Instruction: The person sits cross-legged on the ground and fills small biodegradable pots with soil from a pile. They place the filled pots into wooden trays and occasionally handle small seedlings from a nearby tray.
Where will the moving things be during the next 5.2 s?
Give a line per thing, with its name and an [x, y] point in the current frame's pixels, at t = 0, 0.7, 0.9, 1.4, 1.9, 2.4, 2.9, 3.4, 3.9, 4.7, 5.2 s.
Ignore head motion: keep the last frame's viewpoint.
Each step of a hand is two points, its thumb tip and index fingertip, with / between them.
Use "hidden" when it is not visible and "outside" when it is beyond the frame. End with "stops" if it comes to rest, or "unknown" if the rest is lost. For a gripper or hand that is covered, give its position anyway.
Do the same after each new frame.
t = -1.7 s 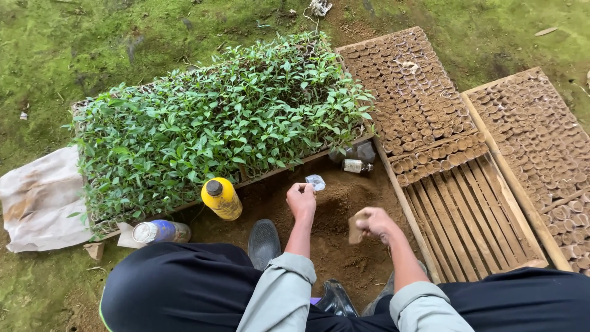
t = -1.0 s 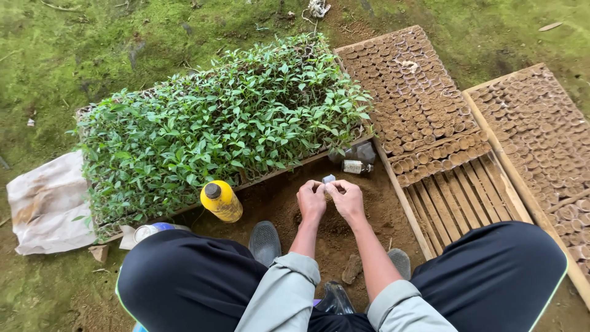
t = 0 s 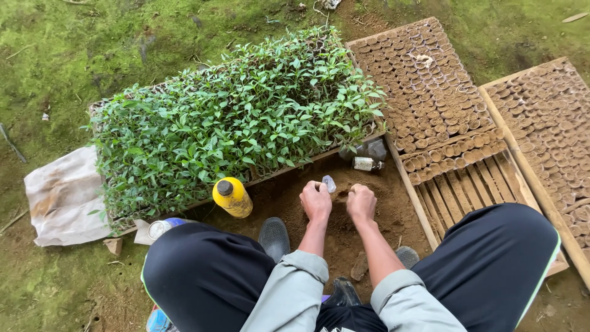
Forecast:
small clear plastic seedling bag: [328, 184] [334, 185] [335, 184] [335, 184] [336, 185] [339, 184] [339, 188] [343, 190] [332, 186] stops
left hand: [323, 187]/[325, 188] [333, 188]/[335, 190] [333, 188]/[335, 190] [338, 189]/[339, 189] [336, 187]/[337, 187] [336, 183]/[337, 187] [331, 182]/[332, 179] [338, 183]/[339, 182] [323, 182]/[326, 183] stops
right hand: [350, 195]/[348, 194] [339, 184]/[338, 178] [339, 185]/[338, 179] [346, 189]/[338, 178] [344, 187]/[343, 184] [341, 184]/[346, 177] [346, 186]/[348, 180] [348, 185]/[347, 185] [348, 187]/[354, 180] [343, 187]/[344, 181] [340, 186]/[335, 178]

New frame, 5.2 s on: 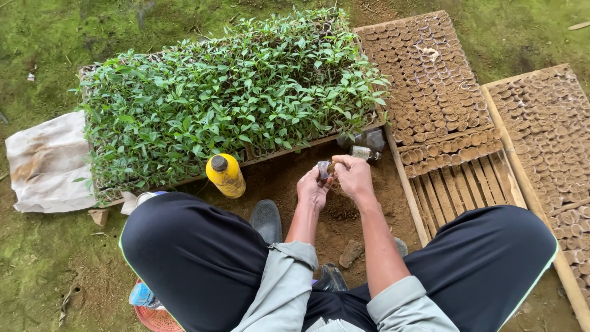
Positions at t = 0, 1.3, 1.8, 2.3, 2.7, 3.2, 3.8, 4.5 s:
right hand: [336, 168]/[332, 160] [338, 187]/[337, 187] [333, 163]/[331, 159] [331, 166]/[327, 160] [336, 173]/[338, 166] [336, 182]/[334, 177] [330, 163]/[325, 156] [337, 168]/[325, 159]

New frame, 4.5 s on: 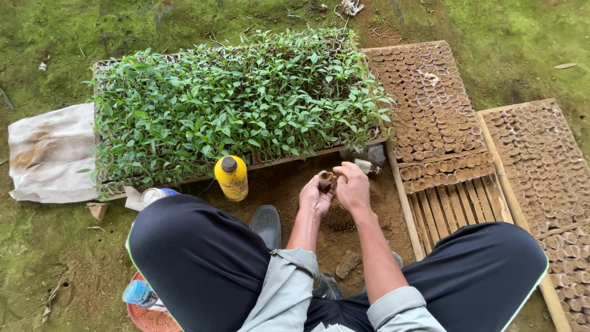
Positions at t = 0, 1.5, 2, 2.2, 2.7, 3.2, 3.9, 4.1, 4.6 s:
right hand: [344, 178]/[333, 170] [333, 175]/[333, 169] [332, 175]/[337, 173] [331, 197]/[335, 188] [334, 186]/[335, 182] [328, 174]/[331, 171] [325, 193]/[327, 196] [328, 198]/[326, 197] [329, 176]/[328, 169]

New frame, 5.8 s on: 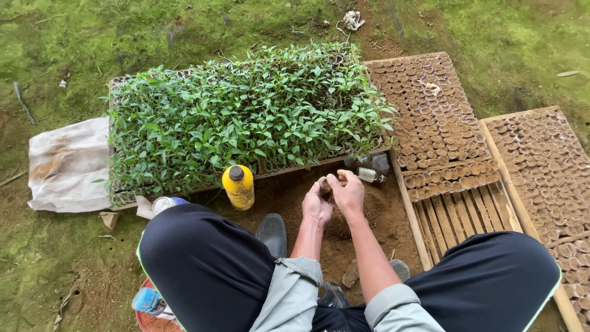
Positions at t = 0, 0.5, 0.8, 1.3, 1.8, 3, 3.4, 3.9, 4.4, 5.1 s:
small clear plastic seedling bag: [325, 186] [333, 187] [347, 192] [389, 203] [432, 201] [422, 203] stops
small clear plastic seedling bag: hidden hidden hidden hidden hidden hidden hidden hidden [390, 156] [353, 189]
left hand: [316, 181]/[323, 177] [328, 182]/[331, 179] [344, 188]/[345, 185] [378, 201]/[372, 196] [396, 215]/[389, 209] [381, 210]/[377, 205] [366, 198]/[365, 194] [346, 189]/[349, 190] [339, 190]/[341, 190] [334, 177]/[340, 185]
right hand: [328, 176]/[337, 173] [331, 184]/[334, 182] [346, 189]/[347, 184] [392, 202]/[392, 198] [431, 201]/[431, 198] [421, 200]/[422, 197] [388, 173]/[390, 172] [376, 161]/[383, 164] [388, 159]/[387, 159] [358, 174]/[357, 187]

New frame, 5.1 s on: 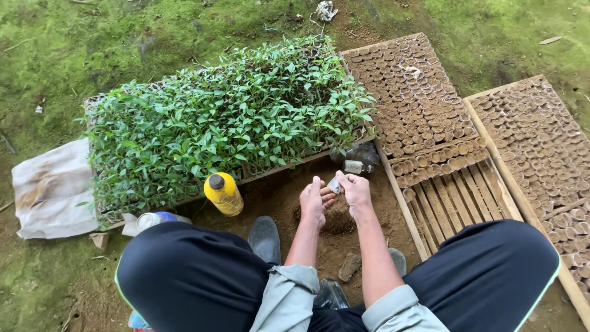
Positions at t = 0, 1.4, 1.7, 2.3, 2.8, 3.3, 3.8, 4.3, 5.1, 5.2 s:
small clear plastic seedling bag: [335, 185] [326, 178] [326, 176] [328, 177] [323, 178] [327, 179] [324, 181] [321, 185] [307, 186] [308, 185]
left hand: [315, 176]/[323, 183] [320, 186]/[318, 173] [326, 184]/[321, 173] [323, 187]/[322, 175] [321, 181]/[323, 180] [330, 183]/[321, 179] [324, 187]/[323, 186] [318, 189]/[319, 188] [304, 189]/[306, 189] [304, 189]/[305, 189]
right hand: [338, 170]/[338, 183] [328, 181]/[328, 182] [326, 181]/[325, 183] [330, 182]/[328, 186] [329, 184]/[327, 190] [332, 183]/[330, 189] [327, 181]/[329, 183] [323, 187]/[326, 187] [323, 203]/[321, 201] [321, 200]/[321, 195]

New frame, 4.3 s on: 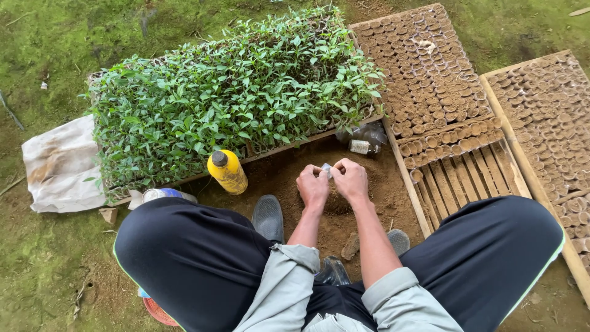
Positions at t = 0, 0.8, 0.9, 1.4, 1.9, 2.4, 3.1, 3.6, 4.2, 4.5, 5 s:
small clear plastic seedling bag: [327, 170] [314, 171] [314, 170] [318, 168] [318, 170] [323, 173] [322, 177] [317, 176] [312, 176] [317, 177] [318, 177]
left hand: [325, 174]/[325, 173] [311, 174]/[312, 174] [310, 174]/[312, 174] [316, 173]/[318, 172] [317, 174]/[319, 173] [322, 174]/[324, 173] [313, 173]/[320, 172] [308, 170]/[311, 166] stops
right hand: [330, 172]/[333, 173] [330, 188]/[328, 187] [328, 185]/[328, 180] [324, 166]/[322, 163] [324, 169]/[319, 163] [328, 173]/[329, 173] [323, 176]/[323, 167] [330, 171]/[333, 168] [329, 193]/[330, 188] [330, 169]/[330, 164] [324, 169]/[318, 164]

